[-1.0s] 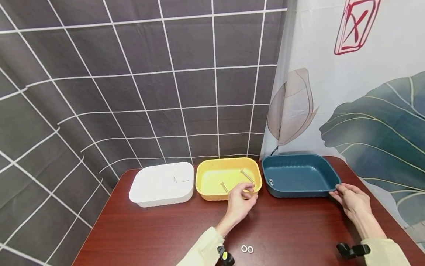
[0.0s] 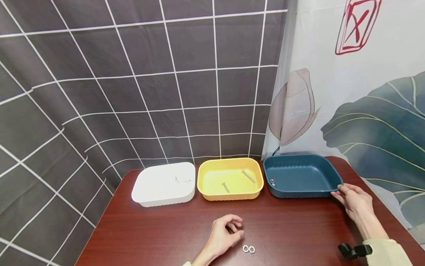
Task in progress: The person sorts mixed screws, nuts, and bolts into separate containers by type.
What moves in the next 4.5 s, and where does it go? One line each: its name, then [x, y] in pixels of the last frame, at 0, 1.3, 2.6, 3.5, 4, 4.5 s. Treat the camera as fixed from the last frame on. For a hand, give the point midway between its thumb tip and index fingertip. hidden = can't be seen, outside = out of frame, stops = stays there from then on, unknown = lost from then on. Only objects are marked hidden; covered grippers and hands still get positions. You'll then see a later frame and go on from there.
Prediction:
silver hex nut: [246, 248] [246, 248] [244, 238] [261, 185] [273, 182] [279, 179]
left hand: [246, 229] [251, 249] [250, 242] [266, 187] [279, 183] [285, 180]

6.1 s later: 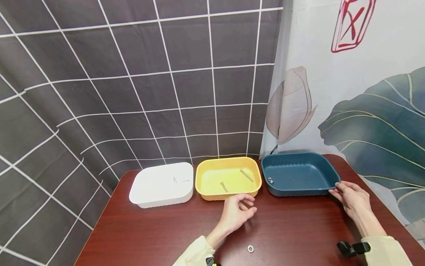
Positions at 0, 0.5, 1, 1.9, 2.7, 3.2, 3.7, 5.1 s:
silver hex nut: [250, 248] [250, 248] [250, 248] [250, 248] [250, 249] [250, 241] [257, 203] hidden
left hand: [259, 206] [255, 223] [254, 237] [256, 250] [256, 254] [255, 244] [263, 205] [289, 174]

